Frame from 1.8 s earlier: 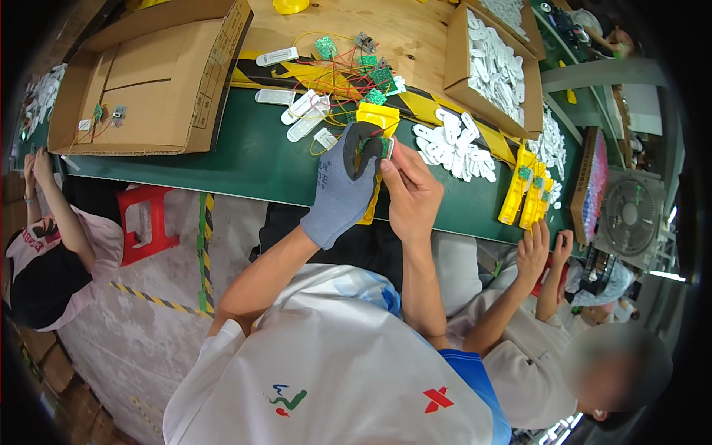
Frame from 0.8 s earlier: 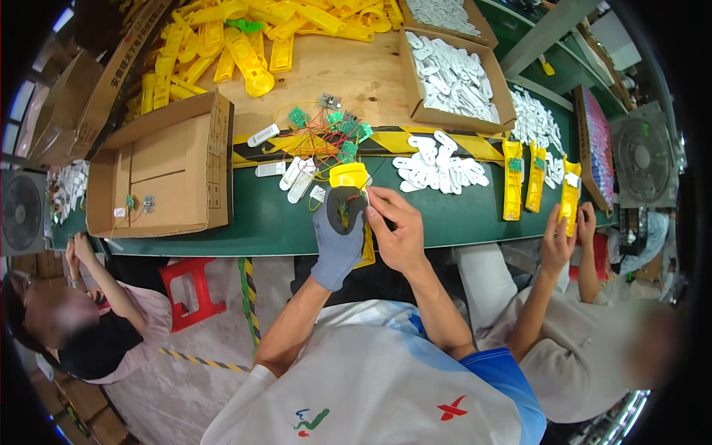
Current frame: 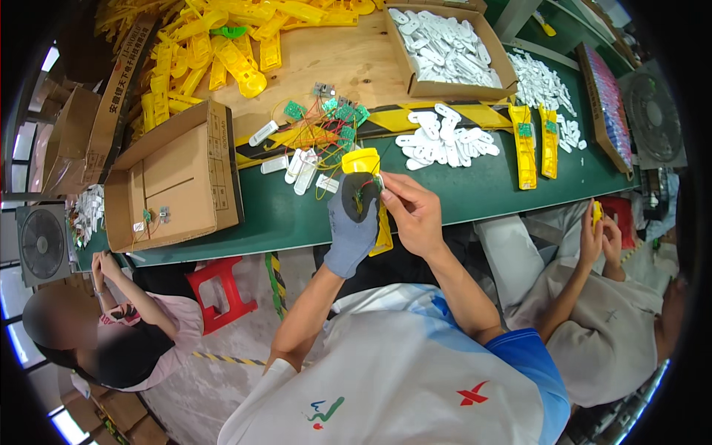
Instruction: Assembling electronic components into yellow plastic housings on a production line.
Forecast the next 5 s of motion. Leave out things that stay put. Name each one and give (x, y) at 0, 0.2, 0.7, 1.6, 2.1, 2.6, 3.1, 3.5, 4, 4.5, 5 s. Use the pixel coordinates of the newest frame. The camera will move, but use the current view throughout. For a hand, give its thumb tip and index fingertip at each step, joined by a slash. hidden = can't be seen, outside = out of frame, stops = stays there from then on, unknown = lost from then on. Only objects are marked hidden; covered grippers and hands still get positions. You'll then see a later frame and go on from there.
yellow housing with green circuit board: (370, 198) (368, 197) (370, 201) (368, 174) (358, 207) (507, 136) (531, 148) (526, 145) stops
small white plastic piece: (380, 182) (379, 183) (383, 186) (379, 160) (368, 187) hidden hidden hidden hidden hidden hidden
yellow plastic housing: (239, 65) (239, 65) (239, 65) (239, 65) (239, 65) (239, 65) (239, 65) (243, 62) (232, 64) (349, 312) (363, 283)
white module wired to green circuit board: hidden hidden hidden hidden (366, 156) (366, 156) (366, 156) (366, 156) (362, 153) (332, 46) outside
left hand: (370, 191)/(368, 180) (368, 192)/(366, 179) (374, 196)/(370, 182) (366, 198)/(354, 179) (360, 222)/(349, 182) (396, 206)/(386, 170) (238, 216)/(226, 194) (269, 74)/(232, 52) (205, 91)/(194, 47) (337, 312)/(328, 237) (382, 287)/(376, 241)
right hand: (386, 194)/(379, 176) (385, 194)/(377, 175) (390, 200)/(386, 180) (384, 207)/(389, 152) (379, 230)/(391, 192) (500, 162)/(522, 150) (550, 147)/(559, 141) (362, 194)/(361, 180) (366, 159)/(372, 143) (332, 46)/(338, 41) outside

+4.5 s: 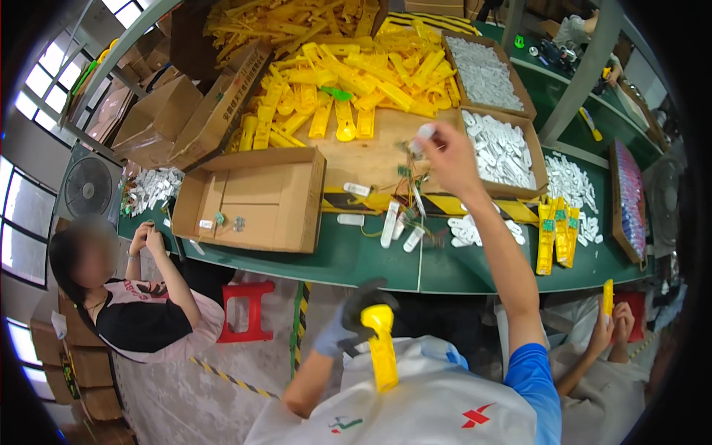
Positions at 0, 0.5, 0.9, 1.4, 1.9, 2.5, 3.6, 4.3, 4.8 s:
yellow plastic housing: (382, 345) (396, 327) (365, 180) stops
white module wired to green circuit board: (422, 139) (463, 58) (477, 134) (465, 205) (443, 195) (432, 215) stops
green plastic housing: (336, 95) (336, 95) (354, 87) (352, 82) hidden hidden hidden hidden hidden
bunch of yellow plastic housings: hidden (301, 19) (301, 19) (301, 19) (301, 19) (301, 19) (334, 12) (335, 55) (321, 71)
left hand: (376, 338)/(384, 281) (414, 329)/(417, 295) (364, 97)/(355, 85) (343, 88)/(345, 82) unknown
right hand: (423, 140)/(426, 136) (466, 58)/(460, 56) (461, 130)/(447, 128) (449, 189)/(439, 189) (428, 181)/(419, 182) (414, 204)/(411, 198) (415, 213)/(410, 203) (407, 208)/(402, 202) (410, 213)/(404, 206)

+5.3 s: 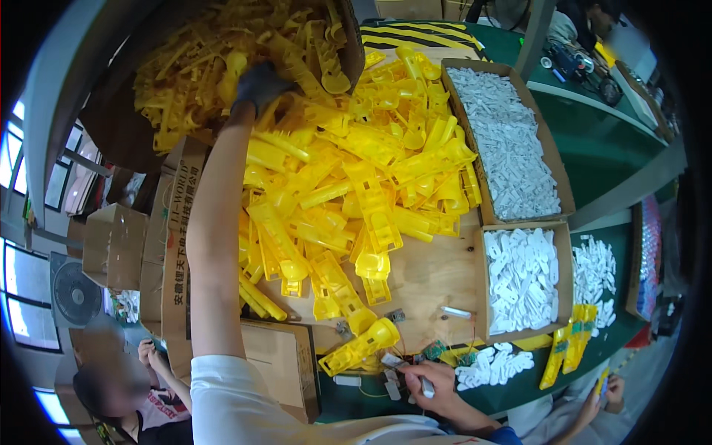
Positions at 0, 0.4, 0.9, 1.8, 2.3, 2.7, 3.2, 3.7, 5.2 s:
yellow plastic housing: (360, 347) (360, 347) (360, 347) (360, 347) (372, 352) (346, 386) (378, 403) (374, 414) (409, 399)
white module wired to green circuit board: (427, 386) (425, 389) (410, 395) (446, 391) (450, 408) (419, 429) (422, 397) (427, 400) (437, 421)
bunch of yellow plastic housings: (295, 117) (306, 150) (315, 270) stops
left hand: (295, 83)/(273, 58) (299, 130)/(280, 114) (419, 71)/(399, 46) (408, 357)/(385, 331) (374, 368)/(355, 355) (336, 404)/(333, 381) (390, 412)/(362, 399) (392, 416)/(387, 389) (418, 417)/(419, 405)
right hand: (406, 373)/(403, 369) (407, 378)/(407, 374) (404, 387)/(403, 376) (451, 402)/(455, 379) (463, 413)/(464, 396) (417, 437)/(415, 427) (419, 406)/(419, 389) (427, 404)/(424, 390) (447, 402)/(441, 412)

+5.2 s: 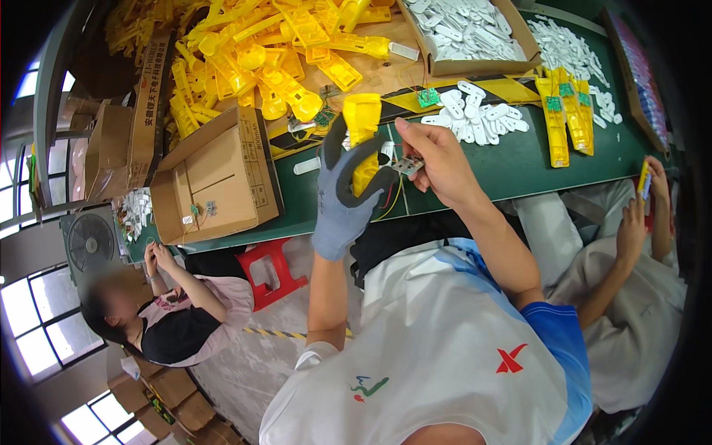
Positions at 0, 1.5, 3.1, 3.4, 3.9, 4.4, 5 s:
yellow plastic housing: (363, 142) (331, 167) (334, 166) (338, 170) (334, 191) (362, 199) (386, 196)
white module wired to green circuit board: (406, 167) (369, 159) (366, 156) (372, 159) (353, 176) (390, 170) (390, 180)
left hand: (385, 177)/(374, 143) (363, 177)/(349, 167) (370, 178)/(358, 165) (371, 183)/(360, 171) (343, 201)/(331, 185) (370, 205)/(350, 166) (363, 189)/(357, 153)
right hand: (402, 122)/(408, 155) (377, 195)/(375, 175) (376, 172)/(378, 166) (382, 175)/(382, 184) (403, 146)/(390, 138) (399, 169)/(397, 161) (401, 177)/(404, 171)

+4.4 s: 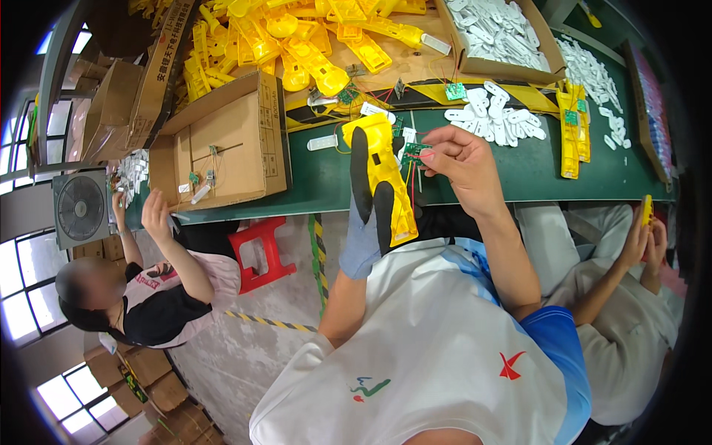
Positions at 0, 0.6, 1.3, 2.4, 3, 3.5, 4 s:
yellow plastic housing: (385, 178) (411, 177) (412, 174) (388, 186) (389, 158) (396, 157) (406, 153)
white module wired to green circuit board: (415, 154) (416, 164) (411, 155) (383, 168) (388, 154) (398, 144) (408, 144)
small white plastic piece: hidden hidden hidden (456, 117) (412, 150) (413, 142) (420, 141)
left hand: (392, 185)/(373, 144) (387, 168)/(381, 133) (405, 163)/(404, 146) (380, 175)/(377, 147) (391, 163)/(381, 137) (396, 153)/(385, 133) (409, 151)/(403, 136)
right hand: (425, 153)/(423, 145) (427, 161)/(430, 156) (421, 152)/(426, 145) (460, 119)/(462, 112) (415, 155)/(418, 153) (418, 157)/(415, 152) (421, 160)/(419, 143)

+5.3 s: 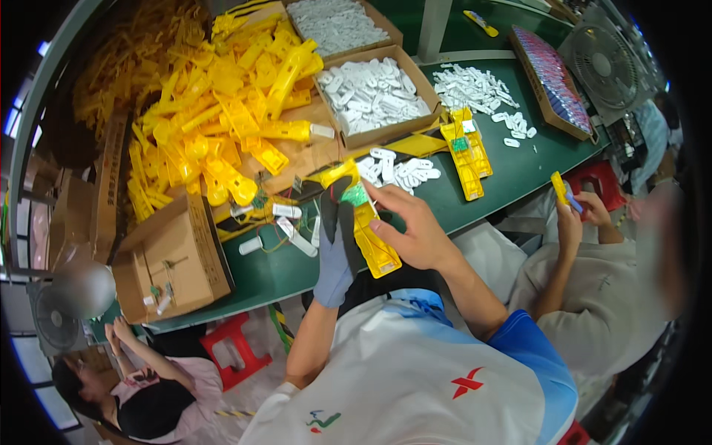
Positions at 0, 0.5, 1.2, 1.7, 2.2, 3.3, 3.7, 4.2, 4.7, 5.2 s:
yellow plastic housing: (364, 218) (354, 223) (509, 126) (498, 148) stops
white module wired to green circuit board: (355, 196) (350, 206) (512, 121) (495, 132) stops
small white plastic piece: (368, 196) (366, 210) hidden hidden hidden hidden hidden hidden hidden hidden
yellow plastic housing: hidden hidden hidden hidden (243, 120) (265, 264) (267, 254) (268, 244) (278, 242) (274, 261)
white module wired to green circuit board: (321, 227) (321, 227) (321, 227) (321, 227) (321, 227) (327, 249) (337, 246) (336, 272) (342, 267) (334, 253)
left hand: (348, 206)/(348, 187) (357, 212)/(341, 184) (382, 258)/(376, 223) (263, 132)/(239, 112) (250, 103)/(251, 107) (283, 282)/(272, 259) (283, 264)/(277, 250) (298, 253)/(274, 244) (312, 254)/(283, 246) (310, 258)/(274, 252)
right hand: (375, 225)/(366, 183) (368, 238)/(364, 190) (503, 140)/(516, 131) (460, 178)/(450, 162) (232, 323)/(224, 335) (333, 239)/(334, 226) (342, 237)/(349, 230) (334, 273)/(335, 264) (333, 269)/(337, 258) (340, 253)/(331, 230)

